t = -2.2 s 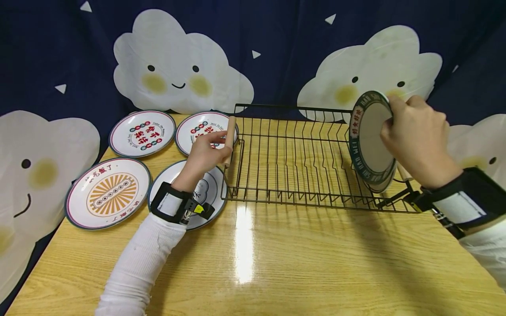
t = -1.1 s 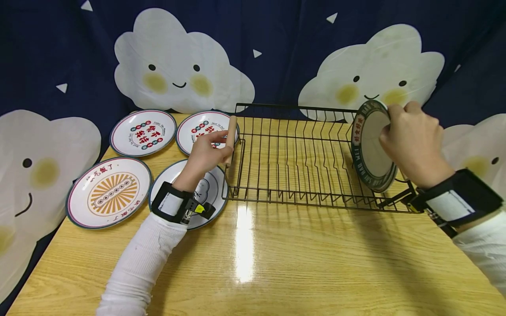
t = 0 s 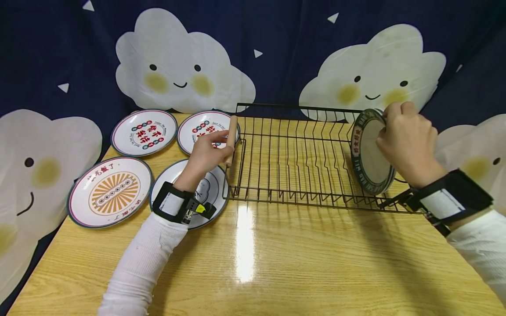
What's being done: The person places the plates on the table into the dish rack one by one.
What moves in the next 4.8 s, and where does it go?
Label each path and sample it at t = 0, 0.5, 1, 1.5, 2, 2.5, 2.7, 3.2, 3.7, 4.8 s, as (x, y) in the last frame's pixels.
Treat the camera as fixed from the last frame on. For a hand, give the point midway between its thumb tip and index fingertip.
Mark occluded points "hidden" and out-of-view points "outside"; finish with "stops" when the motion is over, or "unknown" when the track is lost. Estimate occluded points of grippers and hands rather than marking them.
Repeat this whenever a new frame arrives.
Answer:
right hand: (397, 123) (393, 125) (387, 121) (382, 119) (381, 115) (398, 112) (405, 113) (409, 123) (401, 137) (399, 147)

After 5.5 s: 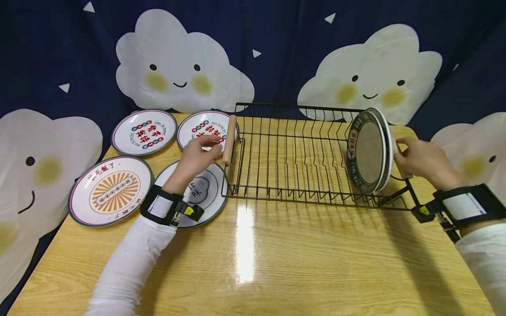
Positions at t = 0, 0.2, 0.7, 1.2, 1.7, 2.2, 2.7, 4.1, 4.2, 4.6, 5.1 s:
white blue-rimmed plate with black flower emblem: (191, 192) (191, 192) (191, 192) (191, 192) (191, 192) (191, 192) (189, 193) (186, 194) (185, 193) (185, 188) (184, 176)
left hand: (223, 142) (215, 145) (190, 149) (182, 156) (179, 164) (179, 167) (181, 169) (170, 169) (169, 170) (165, 168) (159, 162)

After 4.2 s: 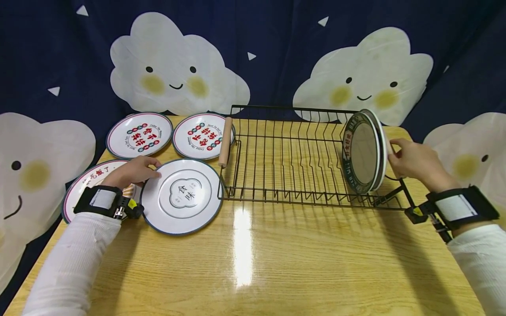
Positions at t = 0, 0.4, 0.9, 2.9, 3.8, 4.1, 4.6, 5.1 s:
white blue-rimmed plate with black flower emblem: (182, 196) (181, 191) (179, 178) (178, 152) (201, 155) (211, 156) (225, 160) (242, 161)
left hand: (165, 172) (161, 171) (155, 165) (144, 145) (167, 145) (178, 147) (191, 150) (205, 151)
right hand: (389, 146) (389, 147) (389, 146) (401, 135) (385, 132) (373, 136) (345, 145) (323, 151)

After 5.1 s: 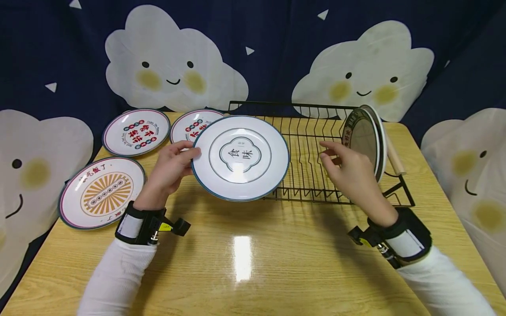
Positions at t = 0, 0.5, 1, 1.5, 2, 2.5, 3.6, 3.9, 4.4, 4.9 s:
white blue-rimmed plate with black flower emblem: (240, 158) (254, 159) (262, 156) (266, 155) (265, 154) (265, 151) (281, 145) (283, 146) (294, 141) (306, 140)
left hand: (203, 148) (215, 152) (222, 149) (226, 150) (225, 150) (224, 148) (215, 141) (219, 141) (223, 139) (225, 139)
right hand: (323, 148) (305, 153) (306, 150) (307, 148) (305, 146) (306, 143) (322, 134) (324, 133) (333, 125) (344, 122)

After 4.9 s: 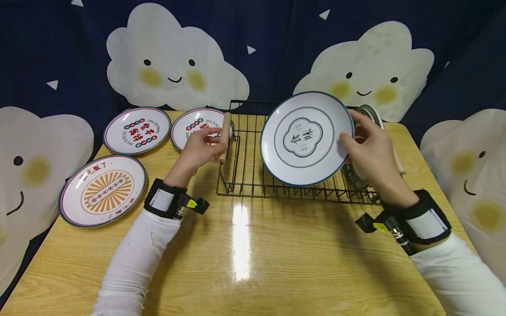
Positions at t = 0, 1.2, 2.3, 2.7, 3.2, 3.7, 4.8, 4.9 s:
white blue-rimmed plate with black flower emblem: (308, 139) (334, 137) (348, 135) (354, 133) (357, 133) (359, 133) (362, 137) (362, 138)
right hand: (345, 121) (368, 111) (377, 103) (382, 104) (387, 105) (388, 107) stops

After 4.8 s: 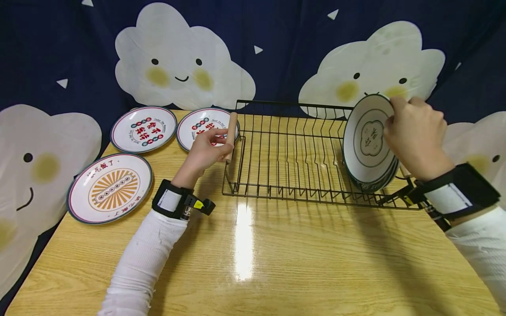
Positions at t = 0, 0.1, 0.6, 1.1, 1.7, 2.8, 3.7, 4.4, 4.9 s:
white blue-rimmed plate with black flower emblem: (371, 139) (371, 140) (368, 143) (366, 147) (363, 150) (357, 151) stops
right hand: (399, 111) (398, 111) (393, 111) (387, 112) (381, 114) (369, 118) (361, 116) (388, 106) (403, 114)

